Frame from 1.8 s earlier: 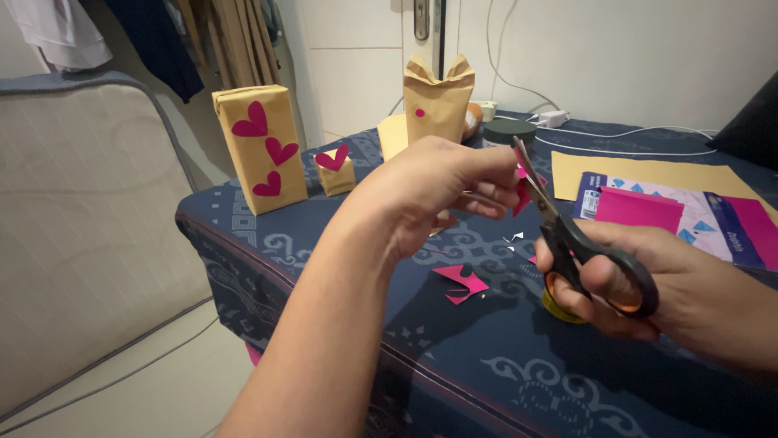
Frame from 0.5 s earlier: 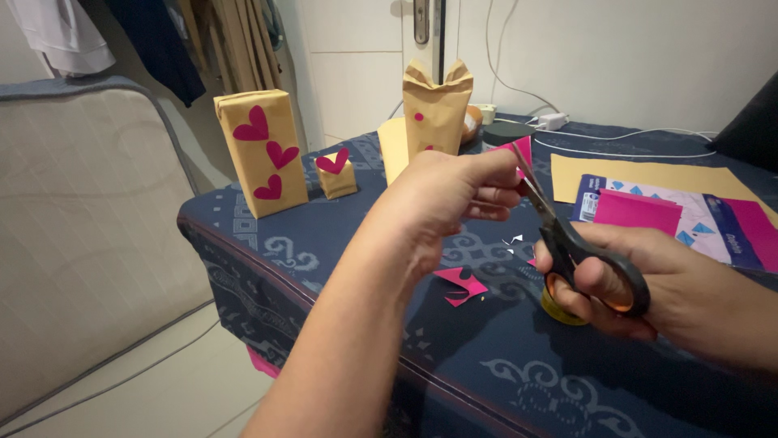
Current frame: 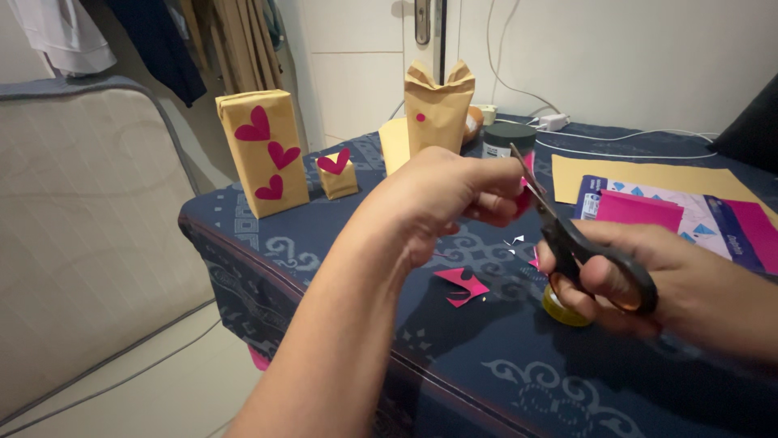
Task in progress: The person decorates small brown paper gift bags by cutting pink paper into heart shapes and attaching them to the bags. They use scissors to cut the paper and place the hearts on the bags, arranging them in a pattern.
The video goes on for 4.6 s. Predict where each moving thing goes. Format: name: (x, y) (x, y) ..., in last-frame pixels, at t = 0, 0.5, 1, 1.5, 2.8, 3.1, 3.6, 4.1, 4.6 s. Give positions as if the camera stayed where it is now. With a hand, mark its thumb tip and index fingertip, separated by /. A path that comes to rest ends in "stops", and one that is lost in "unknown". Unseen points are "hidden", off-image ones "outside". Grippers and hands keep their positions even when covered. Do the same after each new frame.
black and orange scissors: (569, 240) (567, 243) (567, 246) (568, 247) (580, 277) (560, 288) stops
small piece of pink paper: (526, 173) (518, 167) (519, 167) (514, 172) (460, 279) stops
pink paper dot: hidden hidden hidden hidden (463, 159) (458, 165) (419, 148) (402, 149) (388, 147)
left hand: (516, 179)/(511, 202) (510, 175)/(506, 195) (512, 173)/(505, 195) (510, 167)/(499, 187) (457, 162)/(457, 176) (457, 164)/(457, 181) (409, 150)/(429, 150) (390, 155)/(405, 148) (385, 149)/(392, 155)
right hand: (573, 255)/(552, 266) (565, 259)/(551, 269) (579, 243)/(559, 272) (560, 260)/(549, 271) (608, 302)/(617, 266) (619, 295)/(617, 278) (487, 173)/(472, 204) (478, 165)/(463, 183) (479, 136)/(461, 143)

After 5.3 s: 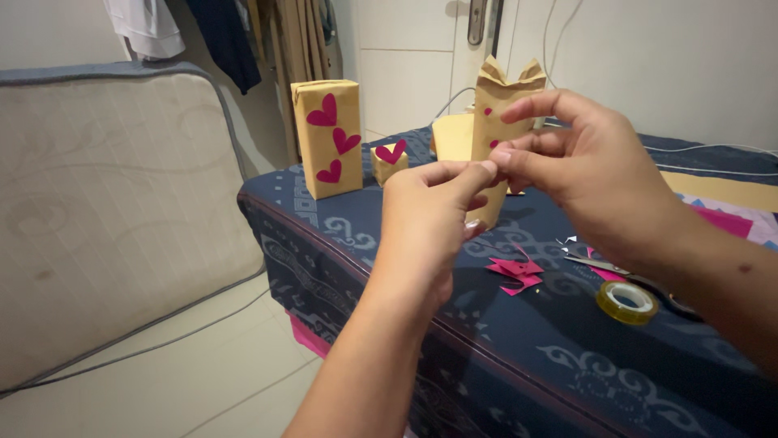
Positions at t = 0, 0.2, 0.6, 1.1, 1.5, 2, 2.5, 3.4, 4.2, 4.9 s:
pink paper dot: (481, 146) (484, 150) (490, 158) (481, 148) (485, 142) (489, 165) (448, 211) (457, 207) (463, 199) (476, 187)
left hand: (491, 165)/(496, 175) (489, 167)/(495, 171) (481, 156)/(496, 164) (474, 148)/(478, 153) (476, 142)/(481, 144) (484, 171)/(483, 172) (445, 212)/(440, 210) (453, 207)/(448, 208) (458, 201)/(453, 199) (471, 189)/(463, 197)
right hand: (505, 152)/(500, 121) (511, 152)/(506, 116) (515, 154)/(512, 104) (516, 150)/(517, 102) (517, 143)/(520, 97) (504, 154)/(507, 117) (464, 199)/(463, 172) (476, 193)/(476, 167) (481, 185)/(485, 153) (483, 181)/(496, 146)

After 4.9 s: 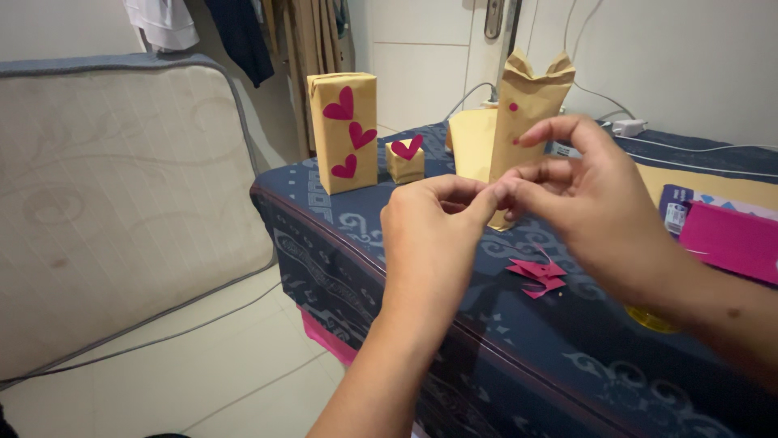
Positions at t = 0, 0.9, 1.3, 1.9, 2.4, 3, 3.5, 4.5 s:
pink paper dot: (503, 185) (525, 169) (526, 180) (517, 139) (524, 135) (529, 134) (532, 145) (556, 150)
left hand: (500, 187)/(489, 196) (506, 175)/(518, 193) (509, 174)/(514, 186) (513, 139)/(509, 141) (518, 130)/(521, 131) (522, 130)/(528, 128) (529, 142)/(531, 144) (548, 146)/(550, 150)
right hand: (511, 179)/(525, 143) (536, 162)/(560, 121) (536, 185)/(567, 136) (566, 115)/(534, 131) (544, 131)/(513, 140) (546, 129)/(524, 139) (548, 149)/(533, 163) (576, 149)/(550, 157)

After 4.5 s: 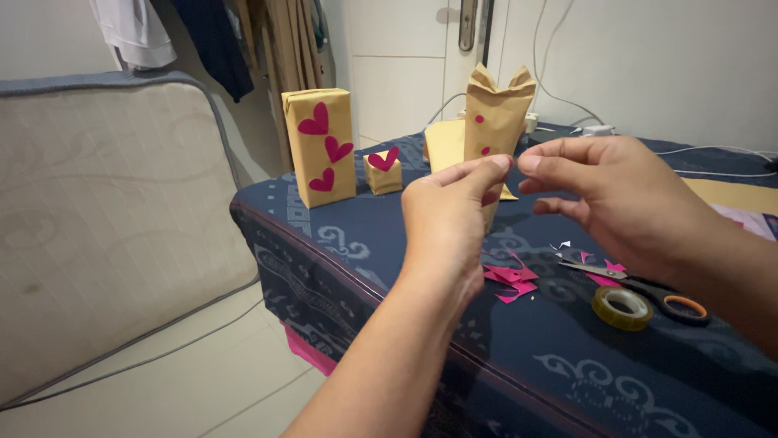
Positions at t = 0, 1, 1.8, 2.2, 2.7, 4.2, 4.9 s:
tall tube-shaped brown paper package with pink dots: (492, 144) (479, 153) (490, 144) (495, 138) (496, 136) (324, 164) (312, 180)
pink paper dot: (513, 161) (511, 146) (515, 99) (519, 98) (522, 94) (280, 118) (265, 141)
left hand: (504, 157)/(509, 161) (494, 167)/(501, 167) (508, 165)/(504, 151) (516, 164)/(503, 141) (518, 161)/(505, 143) (304, 149)/(350, 144) (292, 160)/(338, 154)
right hand: (531, 160)/(510, 167) (532, 144)/(519, 149) (532, 96)/(512, 104) (533, 93)/(515, 103) (539, 92)/(517, 102) (442, 180)/(426, 195) (414, 181)/(403, 189)

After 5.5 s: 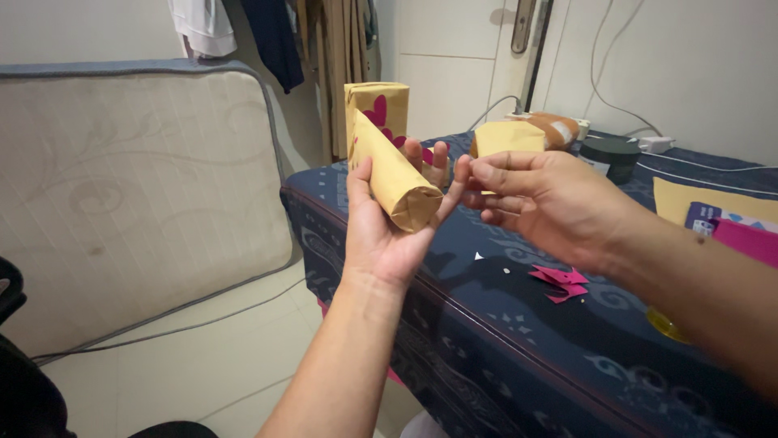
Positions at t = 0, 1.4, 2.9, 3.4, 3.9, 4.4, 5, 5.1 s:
tall tube-shaped brown paper package with pink dots: (391, 173) (475, 160) (475, 152) stops
pink paper dot: hidden hidden (526, 232) (527, 225) (534, 188) (543, 194) stops
left hand: (367, 153)/(406, 145) (481, 187)/(468, 162) (526, 233)/(521, 232) (522, 227)/(527, 232) (521, 191)/(530, 192) (536, 190)/(540, 196) (520, 191)/(543, 197) (500, 193)/(523, 198)
right hand: (483, 163)/(463, 172) (554, 250)/(531, 213) (536, 222)/(553, 176) (541, 216)/(558, 171) (569, 184)/(544, 189) (561, 189)/(547, 192) stops

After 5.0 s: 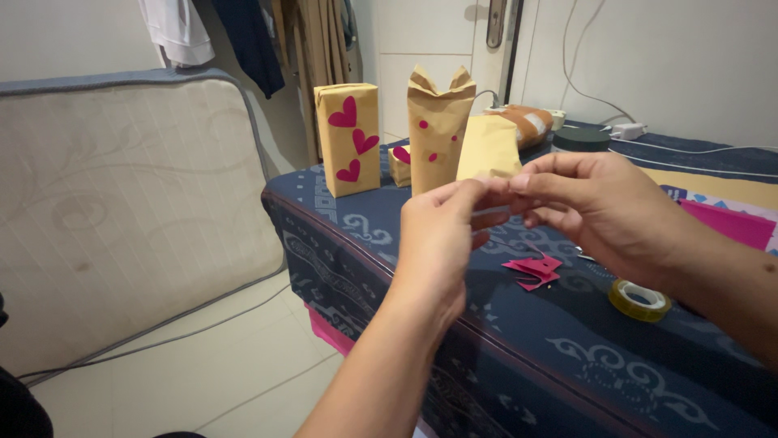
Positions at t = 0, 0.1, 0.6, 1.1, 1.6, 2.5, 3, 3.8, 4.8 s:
tall tube-shaped brown paper package with pink dots: (436, 147) (436, 147) (436, 147) (438, 157) (496, 154) (513, 158) (515, 135) (464, 134) (455, 125)
pink paper dot: (455, 139) (455, 139) (455, 139) (457, 134) (514, 105) (535, 114) (531, 98) hidden (467, 109)
pink paper dot: (508, 185) (509, 186) (502, 178) (493, 178) (518, 144) (529, 156) (516, 143) (467, 144) (458, 135)
left hand: (480, 185)/(504, 190) (463, 189)/(485, 192) (438, 188)/(451, 191) (460, 188)/(449, 170) (522, 176)/(515, 160) (526, 158)/(529, 155) (485, 124)/(531, 144) (414, 182)/(407, 185) (441, 214)/(413, 205)
right hand: (520, 178)/(512, 186) (521, 181)/(512, 186) (523, 174)/(506, 181) (516, 173)/(497, 178) (543, 133)/(526, 140) (537, 152)/(533, 159) (542, 112)/(522, 118) (467, 116)/(467, 120) (492, 123)/(488, 107)

